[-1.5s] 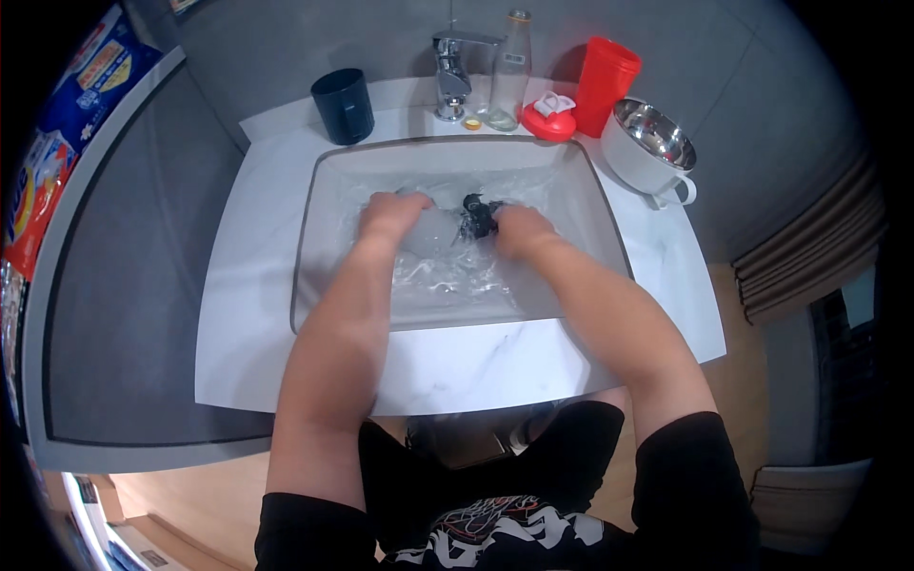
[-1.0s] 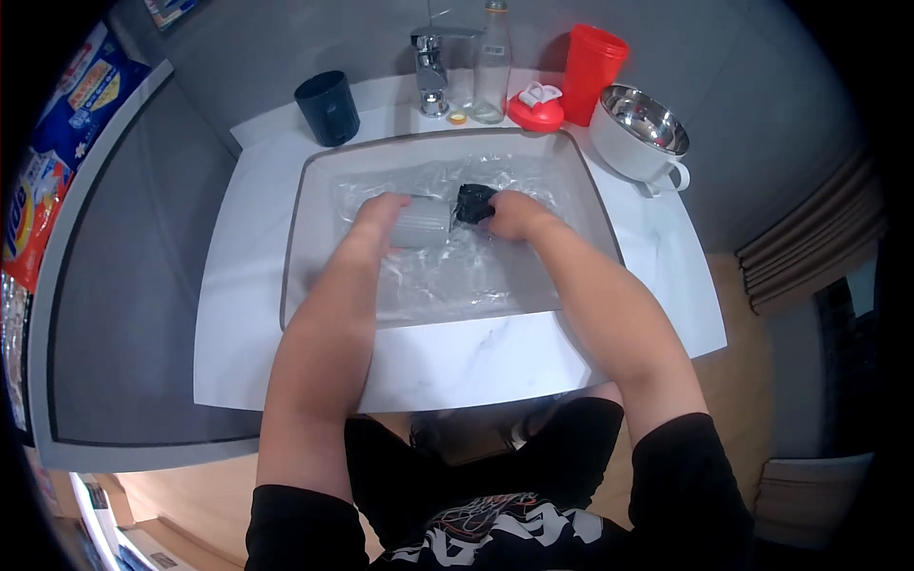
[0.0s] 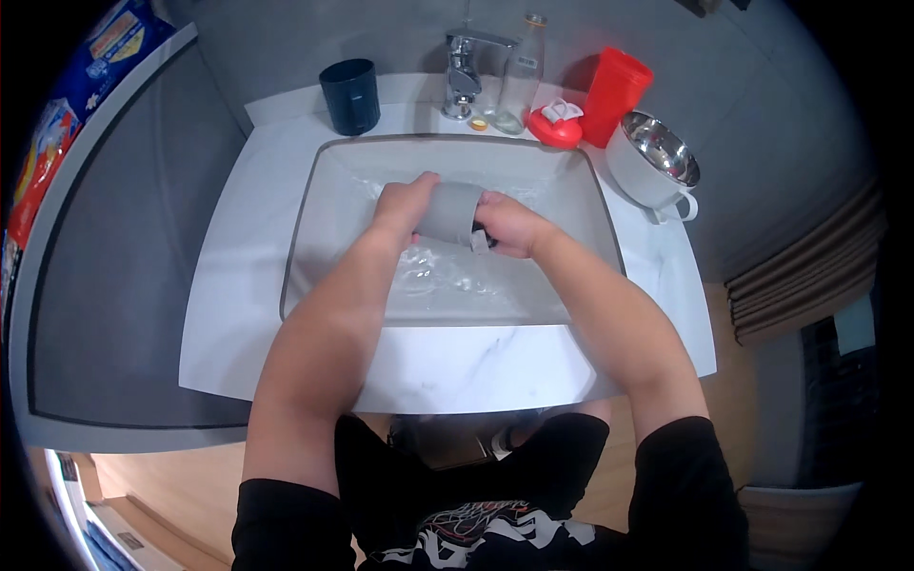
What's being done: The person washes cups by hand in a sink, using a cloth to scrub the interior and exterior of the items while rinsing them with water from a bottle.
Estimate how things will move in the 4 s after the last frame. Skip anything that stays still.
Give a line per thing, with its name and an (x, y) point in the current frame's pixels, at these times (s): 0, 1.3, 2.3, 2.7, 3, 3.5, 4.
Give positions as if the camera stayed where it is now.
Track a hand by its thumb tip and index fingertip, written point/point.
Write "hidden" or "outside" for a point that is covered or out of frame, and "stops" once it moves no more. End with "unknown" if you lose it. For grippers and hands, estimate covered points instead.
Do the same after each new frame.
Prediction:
gray mug: (448, 213) (464, 192) (463, 200) (479, 190) (458, 187) (441, 176) (271, 164)
black cloth: (483, 234) (485, 249) (510, 192) (502, 241) (497, 248) (487, 236) (482, 239)
left hand: (435, 179)/(427, 200) (448, 162)/(441, 166) (440, 148)/(436, 160) (473, 176)/(460, 154) (455, 183)/(449, 132) (437, 194)/(475, 155) (265, 162)/(230, 161)
right hand: (467, 220)/(452, 217) (471, 202)/(471, 217) (496, 189)/(497, 180) (484, 183)/(482, 191) (460, 203)/(452, 218) (469, 213)/(469, 211) (465, 224)/(466, 219)

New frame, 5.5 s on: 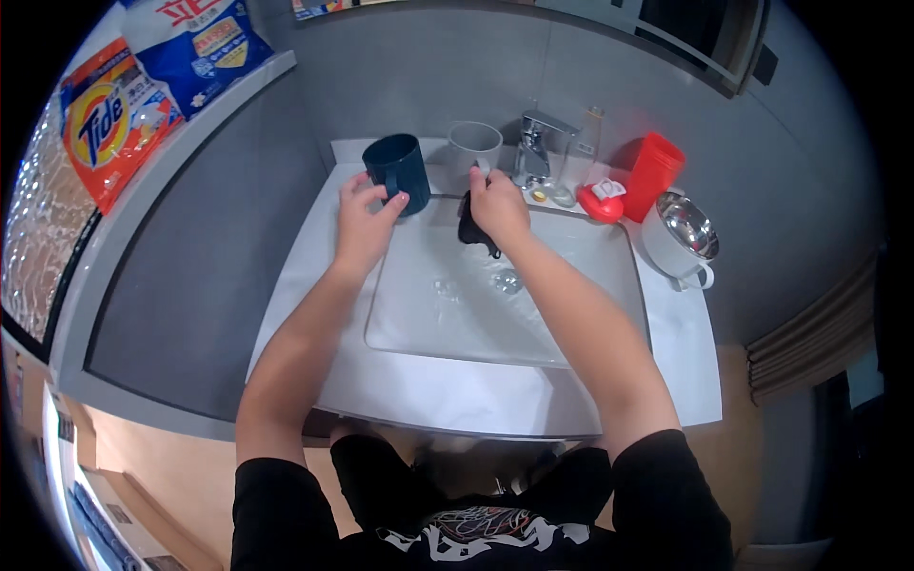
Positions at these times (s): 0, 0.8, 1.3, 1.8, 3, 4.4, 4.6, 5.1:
dark teal mug: (397, 174) (505, 278) (502, 272) (506, 263) (508, 271) (509, 268) (511, 259) (512, 268)
black cloth: (474, 228) (549, 272) (546, 275) (540, 263) (545, 262) (552, 282) (519, 275) (552, 265)
left hand: (406, 197)/(394, 199) (490, 306)/(502, 275) (485, 300)/(494, 248) (502, 288)/(483, 260) (499, 256)/(481, 237) (514, 255)/(503, 272) (510, 246)/(511, 266) (514, 257)/(501, 254)
right hand: (473, 175)/(484, 189) (545, 301)/(551, 260) (554, 297)/(552, 266) (541, 271)/(539, 267) (549, 300)/(550, 272) (542, 279)/(544, 271) (513, 272)/(516, 265) (551, 291)/(552, 264)

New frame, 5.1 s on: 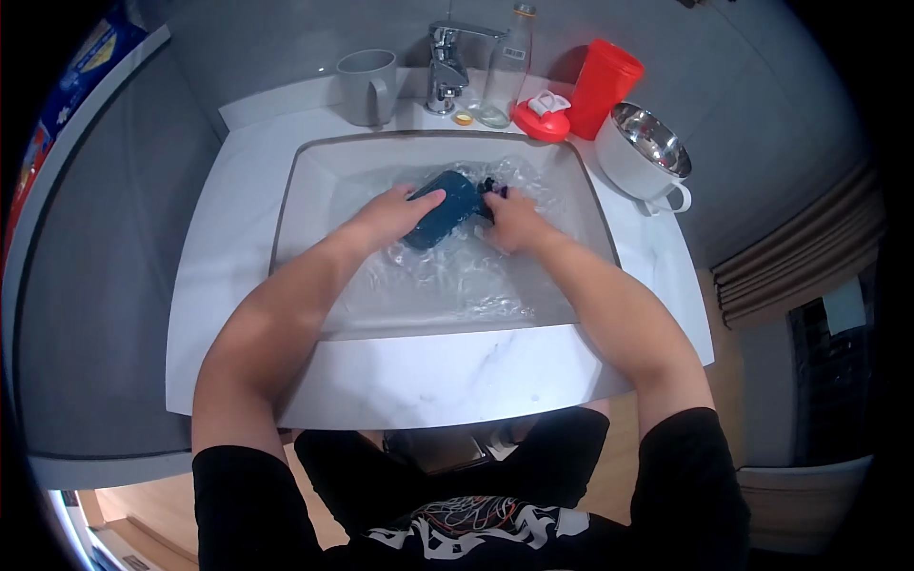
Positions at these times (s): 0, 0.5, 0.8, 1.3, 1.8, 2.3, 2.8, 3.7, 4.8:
black cloth: (488, 200) (483, 210) (449, 208) (480, 202) (482, 195) (475, 204) (479, 200) (483, 181) (507, 153)
left hand: (439, 196)/(424, 195) (441, 228)/(414, 196) (429, 183)/(432, 199) (442, 187)/(436, 190) (435, 190)/(430, 191) (434, 188)/(427, 186) (452, 202)/(423, 167) (453, 198)/(425, 159) (453, 192)/(438, 171)
right hand: (491, 229)/(488, 199) (478, 211)/(486, 206) (428, 221)/(443, 214) (486, 218)/(488, 193) (477, 201)/(472, 182) (466, 193)/(474, 172) (479, 203)/(486, 179) (477, 155)/(474, 164) (510, 142)/(515, 131)

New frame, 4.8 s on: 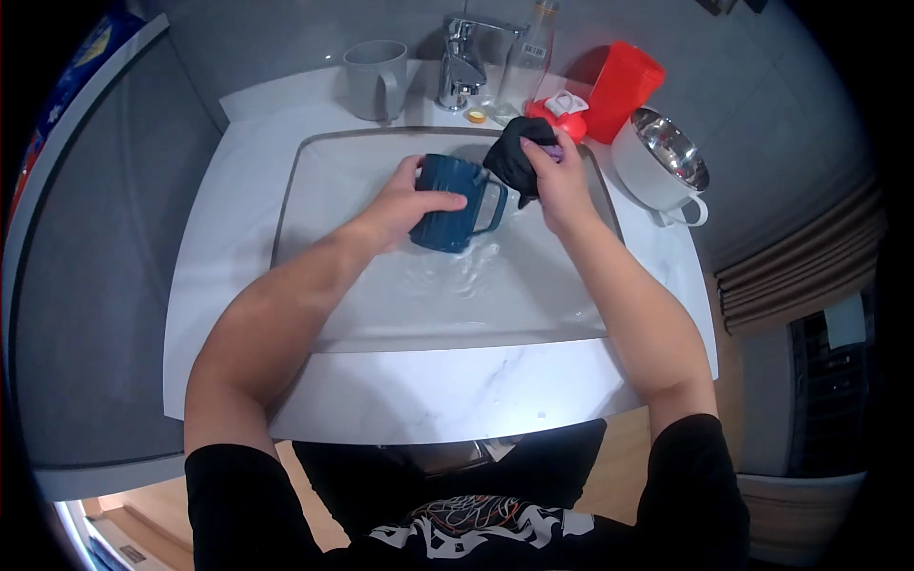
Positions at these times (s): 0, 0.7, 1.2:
dark teal mug: (448, 203) (425, 207) (434, 220)
black cloth: (518, 154) (490, 216) (460, 191)
left hand: (460, 194)/(444, 170) (424, 183)/(427, 195) (418, 172)/(438, 193)
right hand: (522, 142)/(527, 131) (490, 211)/(497, 195) (451, 186)/(461, 184)

